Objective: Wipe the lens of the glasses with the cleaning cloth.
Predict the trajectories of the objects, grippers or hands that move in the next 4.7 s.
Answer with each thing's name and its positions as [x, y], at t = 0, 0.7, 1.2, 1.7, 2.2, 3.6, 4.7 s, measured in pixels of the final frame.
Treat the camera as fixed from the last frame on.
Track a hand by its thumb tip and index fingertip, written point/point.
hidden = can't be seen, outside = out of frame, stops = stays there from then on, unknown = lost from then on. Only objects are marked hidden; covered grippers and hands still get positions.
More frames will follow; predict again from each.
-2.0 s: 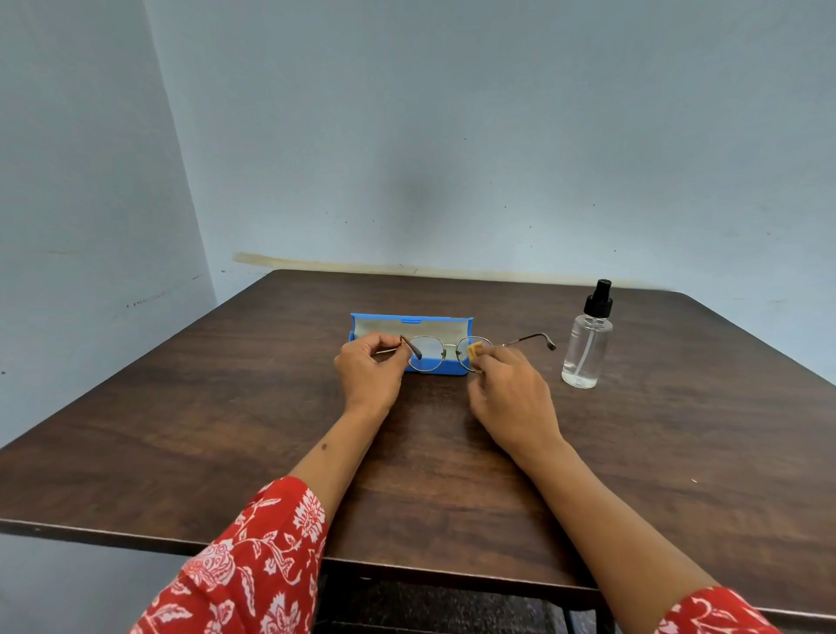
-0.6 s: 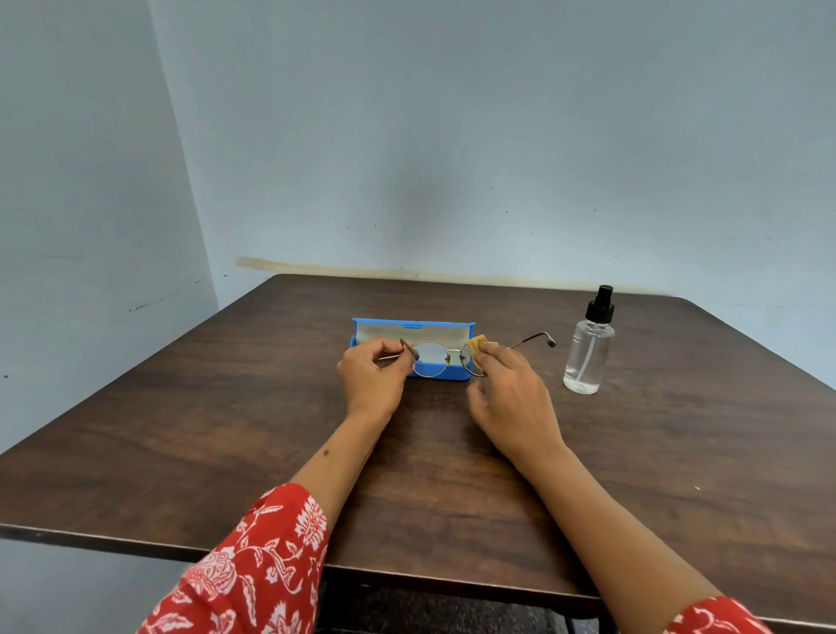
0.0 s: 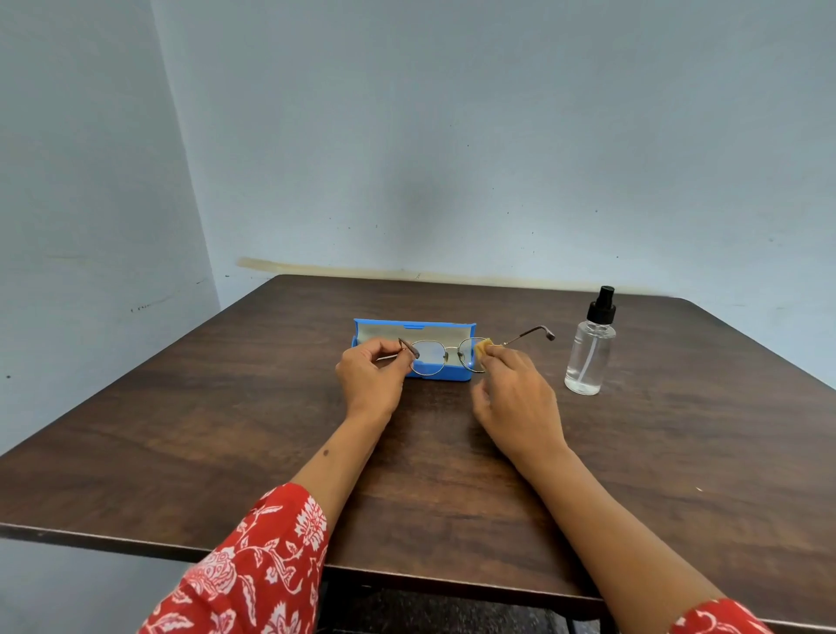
round metal-framed glasses: [452, 350] [452, 350] [450, 348] [447, 346] [451, 348] [476, 355] [495, 318]
yellow cleaning cloth: [483, 349] [481, 352] [486, 348] [472, 354] [512, 339] [511, 359] [486, 371]
left hand: [412, 352]/[411, 349] [411, 350]/[412, 348] [409, 349]/[410, 349] [407, 348]/[406, 348] [407, 348]/[406, 346] [425, 344]/[429, 345] [445, 304]/[450, 314]
right hand: [486, 382]/[482, 354] [484, 385]/[481, 370] [491, 387]/[485, 363] [486, 389]/[473, 365] [503, 350]/[508, 339] [526, 351]/[517, 346] [483, 370]/[479, 356]

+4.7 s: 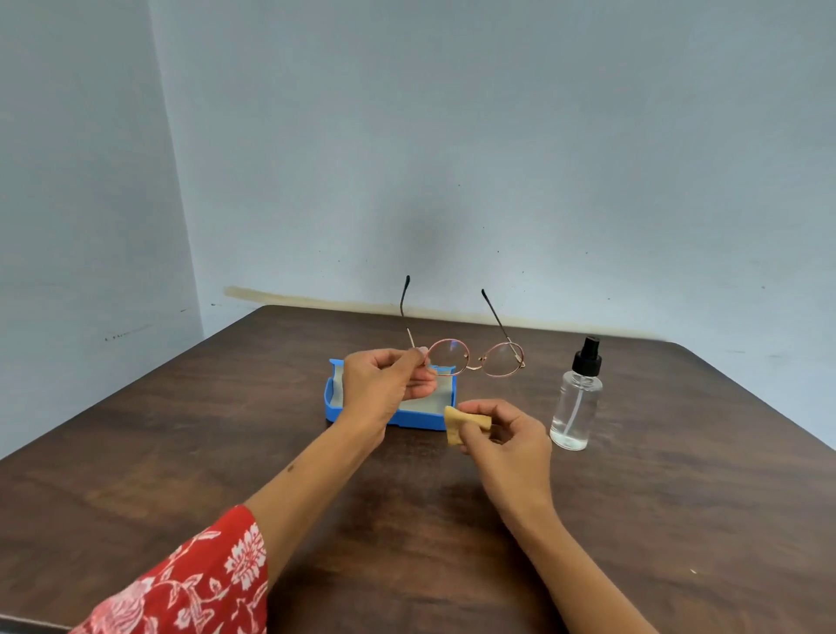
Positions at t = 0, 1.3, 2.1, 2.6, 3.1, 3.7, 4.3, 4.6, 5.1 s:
round metal-framed glasses: [475, 366] [453, 363] [450, 368] [455, 373] [445, 369] [448, 371] [442, 369] [450, 375] [442, 372]
yellow cleaning cloth: [464, 424] [437, 357] [435, 350] [428, 345] [422, 350] [443, 342] [410, 359] [423, 347] [407, 359]
left hand: [423, 349]/[428, 361] [400, 360]/[406, 369] [397, 358]/[402, 368] [400, 360]/[406, 372] [395, 358]/[399, 367] [394, 361]/[400, 372] [388, 358]/[396, 368] [396, 363]/[401, 374] [389, 359]/[397, 370]
right hand: [462, 422]/[457, 407] [445, 389]/[438, 362] [446, 398]/[437, 358] [427, 404]/[426, 354] [425, 414]/[421, 360] [438, 408]/[440, 350] [423, 424]/[411, 372] [430, 420]/[420, 359] [423, 428]/[409, 372]

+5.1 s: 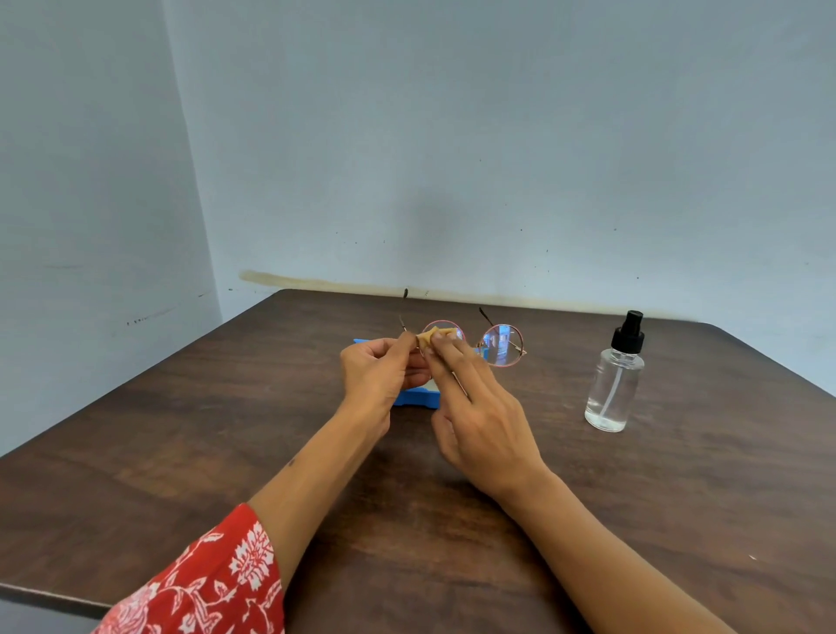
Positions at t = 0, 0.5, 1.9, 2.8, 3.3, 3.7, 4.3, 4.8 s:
round metal-framed glasses: [473, 350] [471, 343] [475, 351] [471, 348] [473, 347] [473, 348] [467, 350] [450, 333]
yellow cleaning cloth: [436, 337] [444, 330] [442, 327] [451, 324] [463, 322] [456, 322] [434, 338] [462, 329]
left hand: [417, 337]/[425, 348] [414, 334]/[421, 344] [419, 336]/[426, 349] [414, 335]/[421, 347] [416, 339]/[422, 347] [415, 337]/[422, 346] [410, 334]/[419, 346] [394, 326]/[402, 334]
right hand: [454, 408]/[438, 351] [457, 404]/[444, 342] [454, 406]/[442, 342] [456, 402]/[450, 334] [459, 402]/[460, 332] [456, 402]/[451, 335] [460, 396]/[438, 349] [476, 391]/[463, 336]

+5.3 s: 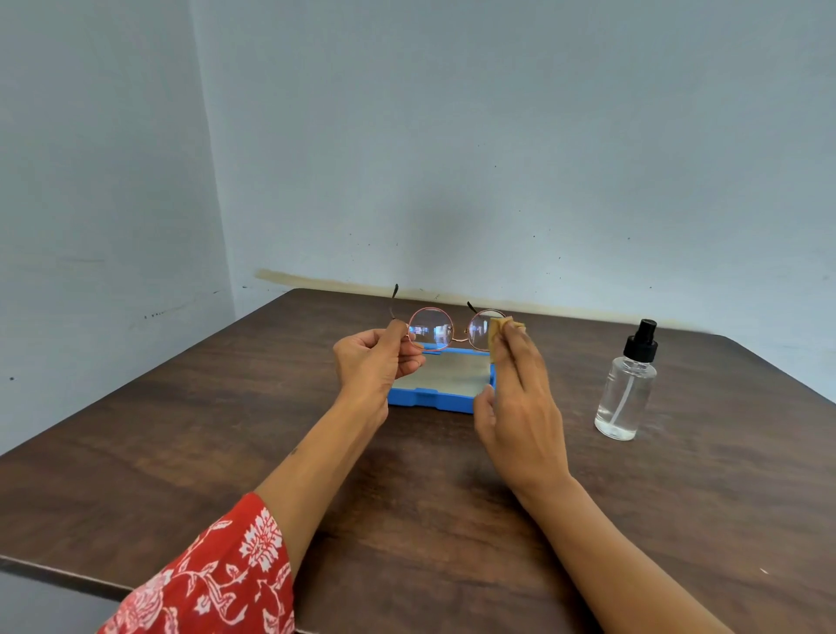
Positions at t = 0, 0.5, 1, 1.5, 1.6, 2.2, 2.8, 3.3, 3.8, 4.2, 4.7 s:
yellow cleaning cloth: [500, 328] [495, 326] [479, 331] [500, 331] [509, 331] [485, 334] [500, 332] [471, 339] [488, 334] [481, 335] [515, 333]
right hand: [496, 394]/[500, 334] [486, 393]/[493, 328] [478, 395]/[481, 329] [493, 385]/[506, 323] [497, 384]/[515, 323] [483, 390]/[489, 325] [492, 389]/[503, 326] [475, 398]/[474, 334] [486, 390]/[493, 328] [481, 393]/[482, 329] [507, 385]/[521, 326]

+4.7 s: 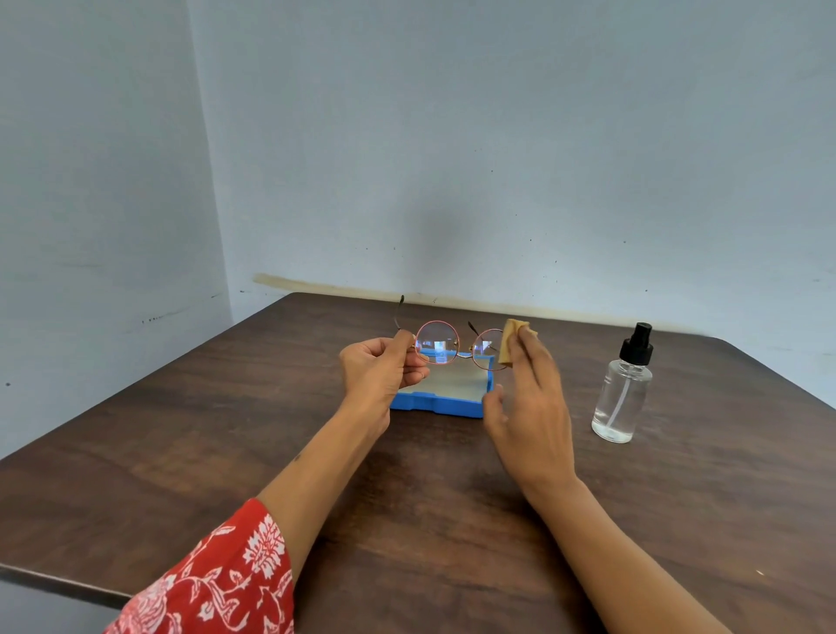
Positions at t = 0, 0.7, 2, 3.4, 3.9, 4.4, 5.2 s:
round metal-framed glasses: [466, 353] [462, 350] [464, 353] [457, 348] [464, 351] [458, 347] [477, 397]
yellow cleaning cloth: [512, 337] [461, 345] [473, 343] [503, 343] [519, 339] [501, 343] [532, 375]
left hand: [412, 341]/[418, 349] [410, 340]/[415, 348] [411, 341]/[417, 349] [404, 336]/[409, 342] [409, 340]/[416, 347] [404, 338]/[410, 344] [430, 379]/[433, 377]
right hand: [505, 389]/[519, 331] [466, 406]/[462, 341] [476, 402]/[475, 341] [496, 392]/[507, 337] [511, 391]/[528, 331] [510, 396]/[505, 335] [545, 379]/[542, 374]

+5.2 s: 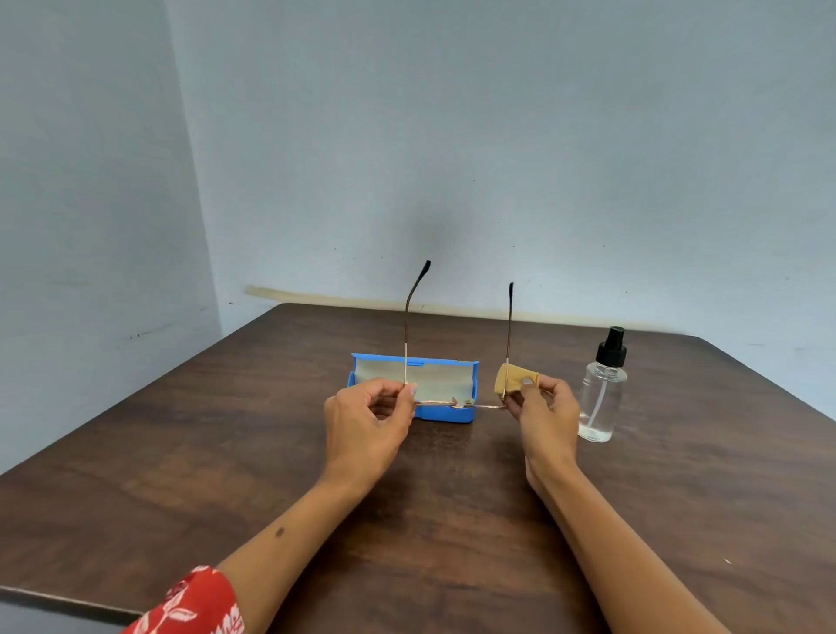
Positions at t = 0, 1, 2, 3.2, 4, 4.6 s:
round metal-framed glasses: [461, 403] [465, 419] [466, 414] [463, 423] stops
yellow cleaning cloth: [515, 379] [507, 388] [516, 385] [515, 387] [521, 365] [517, 401]
left hand: [414, 387]/[417, 385] [419, 410]/[415, 399] [417, 409]/[418, 401] [418, 415]/[418, 406] stops
right hand: [527, 383]/[524, 379] [505, 380]/[513, 367] [505, 383]/[521, 364] [512, 377]/[520, 366] [522, 355]/[526, 346] [519, 387]/[520, 383]

